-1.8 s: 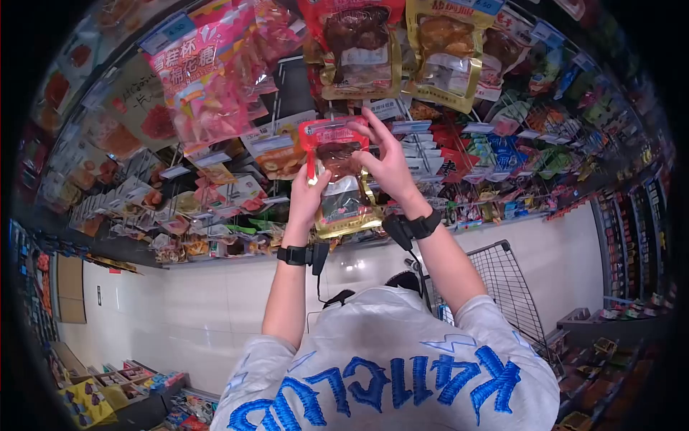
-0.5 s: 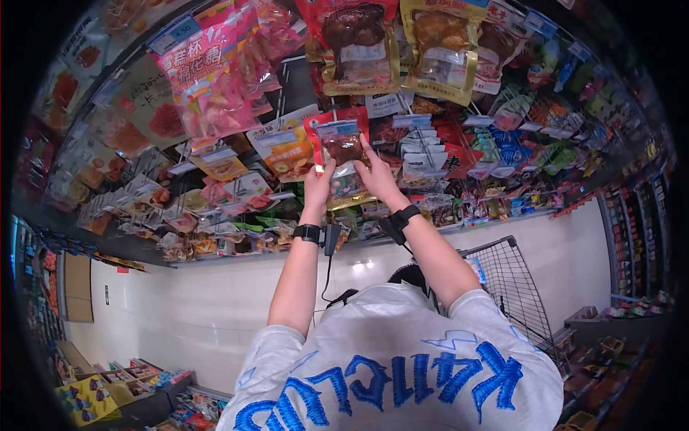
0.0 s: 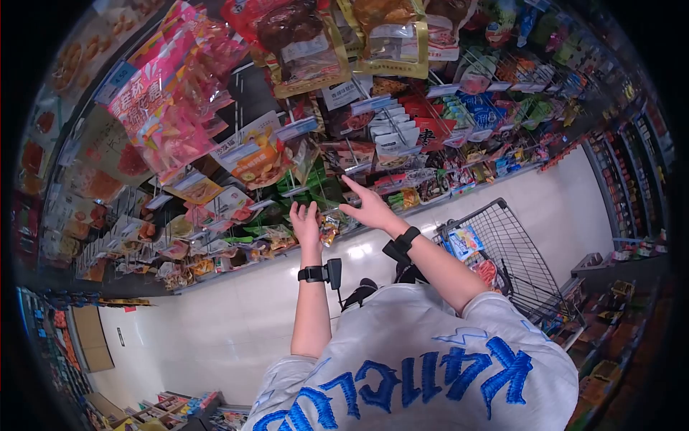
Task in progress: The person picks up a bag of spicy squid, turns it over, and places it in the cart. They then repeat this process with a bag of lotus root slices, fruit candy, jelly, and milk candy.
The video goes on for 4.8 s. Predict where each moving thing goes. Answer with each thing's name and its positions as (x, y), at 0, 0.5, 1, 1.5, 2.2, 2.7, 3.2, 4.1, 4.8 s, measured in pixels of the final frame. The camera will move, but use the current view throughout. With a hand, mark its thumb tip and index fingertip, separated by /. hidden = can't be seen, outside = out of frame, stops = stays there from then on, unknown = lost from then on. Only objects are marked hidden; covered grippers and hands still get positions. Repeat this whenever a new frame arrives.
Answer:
white bag of spicy squid: (484, 272) (484, 272) (484, 272) (490, 278) (487, 279) (501, 261) (458, 218) (355, 200) (392, 185)
left hand: (311, 202)/(298, 202) (402, 225)/(398, 222) (474, 253)/(469, 252) (487, 273)/(482, 270) (493, 275)/(489, 276) (497, 249)/(496, 252) (432, 250)/(436, 245) (333, 215)/(336, 205) (387, 221)/(372, 197)
right hand: (342, 208)/(345, 174) (443, 250)/(446, 240) (478, 288)/(477, 288) (484, 294)/(481, 297) (483, 288)/(478, 290) (519, 258)/(513, 255) (493, 233)/(484, 224) (397, 220)/(390, 207) (420, 216)/(412, 199)

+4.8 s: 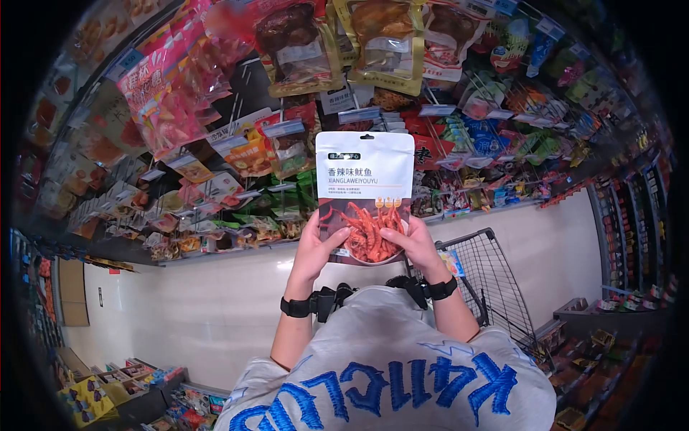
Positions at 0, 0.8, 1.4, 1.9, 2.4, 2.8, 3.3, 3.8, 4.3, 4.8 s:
white bag of spicy squid: (364, 197) (354, 194) (372, 197) (384, 183) (348, 201) (362, 197) (377, 221) (389, 218) (377, 204) (378, 201)
left hand: (349, 231)/(341, 205) (361, 238)/(354, 217) (353, 241)/(356, 226) (371, 234)/(353, 206) (300, 238)/(344, 215) (337, 231)/(334, 216) (352, 230)/(341, 216) (354, 228)/(348, 217) (345, 227)/(337, 211) (315, 211)/(336, 209)
right hand: (384, 232)/(380, 214) (397, 235)/(388, 213) (397, 241)/(387, 228) (402, 232)/(389, 213) (387, 223)/(383, 208) (396, 219)/(394, 207) (403, 220)/(403, 207) (409, 222)/(410, 206) (409, 214)/(406, 193) (430, 192)/(405, 201)

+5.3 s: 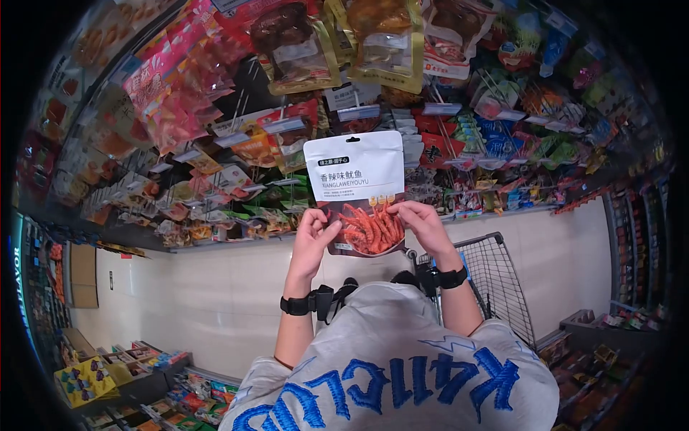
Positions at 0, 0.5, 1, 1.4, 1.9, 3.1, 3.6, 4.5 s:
white bag of spicy squid: (357, 194) (358, 190) (359, 164) (361, 152) (363, 147) (358, 114) stops
wire shopping cart: (490, 288) (490, 288) (490, 288) (490, 288) (490, 288) (490, 288) (490, 288) (534, 370)
left hand: (334, 222)/(328, 220) (338, 215)/(328, 208) (341, 189)/(329, 185) (347, 174)/(335, 170) (349, 164)/(339, 160) (348, 194)/(343, 163) (393, 258)/(401, 247) (445, 340)/(456, 328)
right hand: (401, 210)/(389, 211) (380, 134)/(385, 133) (394, 108)/(385, 117) (393, 110)/(378, 112) (381, 140)/(390, 132) (373, 187)/(393, 158) (435, 326)/(457, 322) (452, 355)/(454, 345)

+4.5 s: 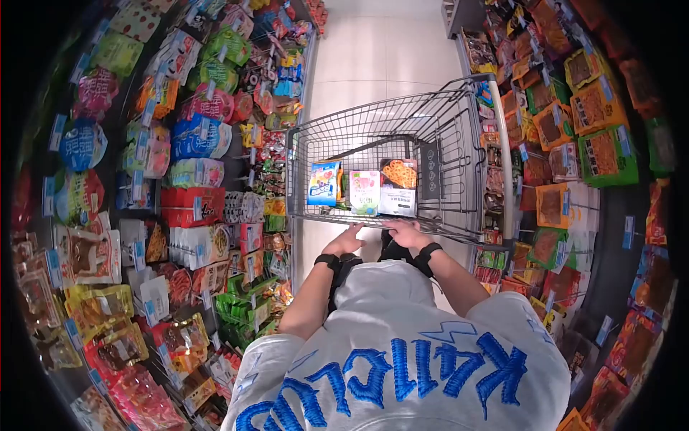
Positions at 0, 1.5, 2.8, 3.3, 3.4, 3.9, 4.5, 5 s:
white bag of lotus root slices: (398, 186) (398, 186) (394, 143) (347, 112) (333, 112) (255, 169) (195, 241) (193, 232)
wire shopping cart: (396, 167) (360, 51) (232, 130) stops
left hand: (366, 242)/(362, 221) (349, 167)/(349, 146) (386, 118)/(384, 121) (323, 83)/(325, 80) (308, 86)/(308, 83) (212, 172)/(204, 171) (186, 273)/(183, 270) (180, 285)/(177, 279)
right hand: (392, 232)/(383, 224) (366, 147)/(368, 149) (395, 117)/(393, 116) (357, 85)/(353, 87) (339, 84)/(336, 85) (244, 147)/(244, 145) (170, 214)/(154, 187) (175, 239)/(169, 235)

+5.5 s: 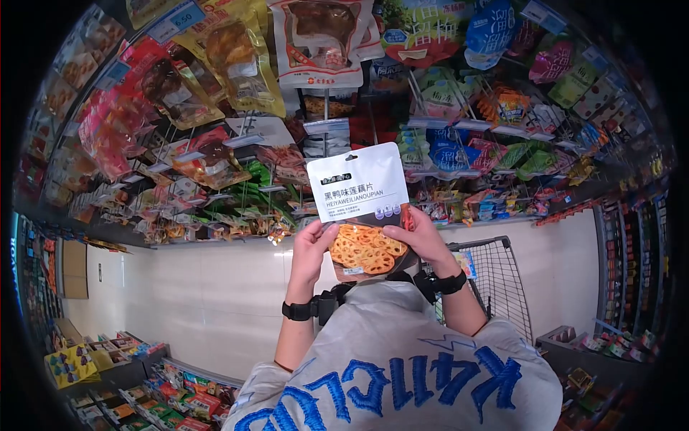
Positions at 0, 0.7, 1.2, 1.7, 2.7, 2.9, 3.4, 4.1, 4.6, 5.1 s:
white bag of lotus root slices: (362, 211) (346, 203) (363, 213) (373, 201) (363, 212) (361, 211) (370, 235) (373, 209) (363, 216) (345, 193)
left hand: (335, 229)/(338, 218) (366, 249)/(356, 215) (347, 235)/(349, 223) (352, 234)/(333, 210) (342, 227)/(341, 214) (342, 230)/(339, 216) (350, 246)/(341, 227) (333, 223)/(345, 219) (298, 219)/(336, 222) (327, 225)/(322, 218)
right hand: (387, 231)/(384, 211) (378, 244)/(372, 220) (393, 226)/(385, 217) (392, 222)/(388, 215) (388, 222)/(387, 205) (386, 222)/(386, 205) (390, 236)/(389, 219) (405, 217)/(401, 202) (419, 195)/(393, 203) (380, 216)/(375, 201)

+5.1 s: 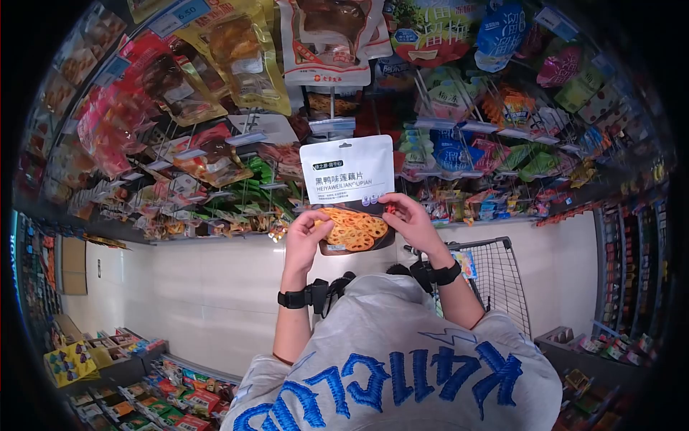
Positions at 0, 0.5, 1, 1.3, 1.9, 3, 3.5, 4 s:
white bag of lotus root slices: (350, 194) (327, 193) (328, 171) (332, 166) (338, 152) (334, 128) stops
wire shopping cart: (489, 286) (489, 286) (489, 286) (489, 286) (489, 286) (489, 286) (489, 286) (499, 347)
left hand: (332, 226)/(327, 219) (312, 218)/(307, 213) (312, 195)/(309, 189) (315, 187)/(314, 180) (322, 172)/(320, 164) (328, 186)/(316, 165) (414, 249)/(417, 243) (461, 302)/(460, 297)
right hand: (385, 218)/(380, 202) (342, 153)/(348, 144) (346, 148)/(347, 143) (340, 151)/(340, 146) (359, 170)/(367, 142) (379, 231)/(383, 219) (440, 337)/(461, 336) (448, 342)/(447, 340)

